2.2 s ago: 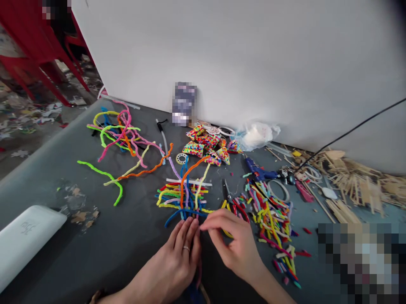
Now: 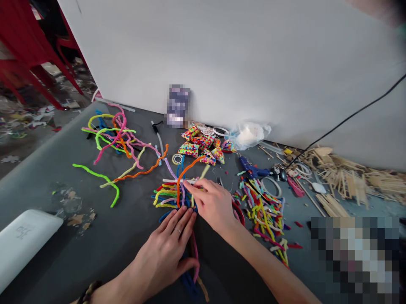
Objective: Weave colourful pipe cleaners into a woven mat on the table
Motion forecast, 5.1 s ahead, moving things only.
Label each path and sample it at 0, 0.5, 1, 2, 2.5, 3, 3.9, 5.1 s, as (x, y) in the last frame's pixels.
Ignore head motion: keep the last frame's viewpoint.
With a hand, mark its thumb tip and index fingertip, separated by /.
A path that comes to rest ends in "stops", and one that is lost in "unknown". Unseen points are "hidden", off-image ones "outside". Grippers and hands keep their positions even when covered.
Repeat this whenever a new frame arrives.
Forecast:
blue pipe cleaner: (179, 171) (179, 171) (178, 173) (214, 195) (221, 223) (216, 239) (194, 256) (193, 273)
pale yellow pipe cleaner: (204, 173) (187, 188) (184, 191) (194, 181) stops
left hand: (196, 259)/(197, 216) (200, 254)/(197, 217) (199, 247)/(197, 217) (198, 243)/(198, 216) (198, 242)/(197, 215) (194, 237)/(198, 214) (189, 235)/(198, 218) (182, 237)/(198, 218)
right hand: (196, 191)/(184, 181) (197, 193)/(186, 186) (189, 191)/(186, 193) (198, 196)/(199, 203) (204, 205)/(201, 206) (204, 216)/(196, 213) (200, 228)/(197, 230) (194, 202)/(196, 195)

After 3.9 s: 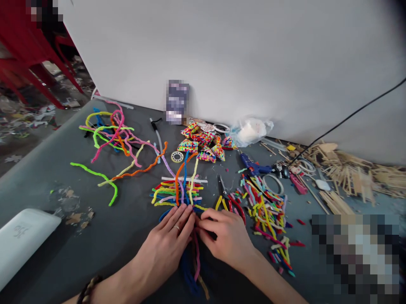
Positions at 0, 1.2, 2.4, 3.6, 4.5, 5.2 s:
blue pipe cleaner: (185, 175) (185, 175) (185, 175) (185, 175) (185, 175) (198, 178)
blue pipe cleaner: (192, 255) (191, 273) (191, 273) (191, 273) hidden hidden
pale yellow pipe cleaner: (193, 178) (193, 180) (198, 248) (193, 256) stops
left hand: (188, 234)/(197, 216) (181, 236)/(197, 217) (183, 234)/(191, 221) (177, 236)/(198, 218) (186, 241)/(198, 218) (188, 244)/(198, 219)
right hand: (199, 227)/(196, 229) (193, 200)/(195, 193) (214, 219)/(192, 215) (205, 208)/(202, 209) (193, 189)/(187, 185) (188, 194)/(188, 187)

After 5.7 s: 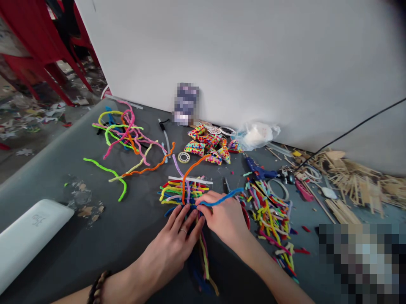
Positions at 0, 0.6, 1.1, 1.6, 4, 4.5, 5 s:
blue pipe cleaner: (221, 200) (210, 245) (216, 244) (200, 263) (199, 270) stops
left hand: (191, 243)/(204, 220) (189, 237)/(199, 224) (191, 230)/(200, 226) (186, 226)/(194, 221) (191, 241)/(204, 222) stops
right hand: (201, 204)/(197, 204) (202, 209)/(195, 214) (203, 210)/(192, 212) (203, 222)/(193, 218) unknown

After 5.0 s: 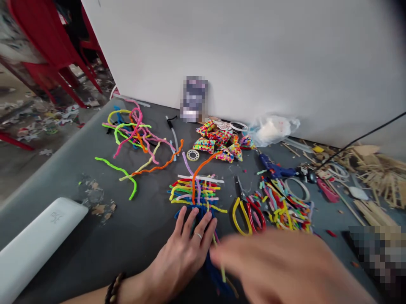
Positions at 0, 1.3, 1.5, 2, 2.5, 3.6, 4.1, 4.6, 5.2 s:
orange pipe cleaner: (199, 169) (199, 169) (199, 169) (199, 169) (199, 169) (215, 224) (219, 256) (220, 258) (222, 268)
lilac pipe cleaner: (192, 173) (204, 182) (187, 183) (223, 239) (216, 261) (214, 267) stops
left hand: (205, 244)/(216, 224) (203, 241)/(215, 222) (204, 242)/(214, 223) (204, 243)/(213, 224) (203, 246)/(211, 232) (205, 250)/(208, 235) (204, 251)/(206, 236) (204, 250)/(204, 236) (182, 227)/(195, 211)
right hand: (227, 232)/(200, 222) (202, 193)/(201, 193) (201, 199)/(200, 201) (206, 208)/(200, 211) (208, 218)/(204, 222) (204, 210)/(193, 202) (200, 212)/(193, 214) (202, 215)/(197, 214) (205, 223)/(198, 217)

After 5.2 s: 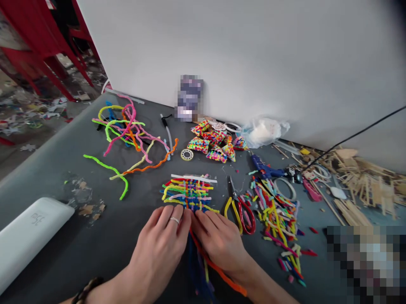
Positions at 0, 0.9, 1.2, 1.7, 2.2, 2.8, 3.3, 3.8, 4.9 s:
orange pipe cleaner: (213, 266) (221, 258) (222, 259) (221, 262) (224, 264) (224, 275) (219, 270) stops
left hand: (174, 226)/(188, 209) (178, 198)/(185, 195) (179, 198)/(186, 196) (183, 219)/(195, 206) (185, 223)/(199, 219) (188, 240)/(202, 229) (191, 245)/(205, 226) (184, 240)/(206, 227) (181, 239)/(208, 225)
right hand: (198, 221)/(191, 216) (194, 224)/(187, 212) (194, 223)/(187, 213) (198, 228)/(190, 217) (208, 242)/(194, 232) (214, 253)/(199, 240) (216, 250)/(200, 238) (215, 228)/(206, 221) (217, 236)/(207, 234)

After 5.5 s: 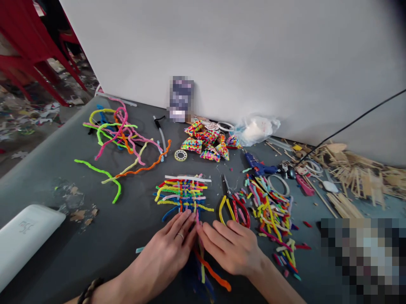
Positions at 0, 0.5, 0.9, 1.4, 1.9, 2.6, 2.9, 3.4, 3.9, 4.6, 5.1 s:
pale yellow pipe cleaner: (202, 255) (202, 255) (202, 255) (202, 255) (202, 255) (206, 238) (206, 249) stops
pink pipe cleaner: (200, 232) (198, 224) (201, 193) (196, 180) stops
tan pipe cleaner: hidden hidden hidden hidden hidden hidden (199, 254) (215, 255) (222, 221) (198, 174) (197, 178)
left hand: (191, 249)/(200, 225) (190, 248)/(199, 224) (189, 249)/(200, 225) (188, 249)/(200, 224) (183, 244)/(199, 223) (181, 237)/(195, 225) (179, 236)/(195, 224) (179, 238)/(196, 224) (186, 244)/(199, 225) stops
right hand: (205, 234)/(195, 231) (205, 236)/(196, 232) (202, 199)/(201, 202) (199, 202)/(198, 199) (197, 205)/(195, 206) (200, 230)/(198, 233) (199, 257)/(194, 249) (204, 229)/(192, 223) (208, 218)/(202, 217) (196, 195)/(197, 192) (195, 203)/(197, 205)

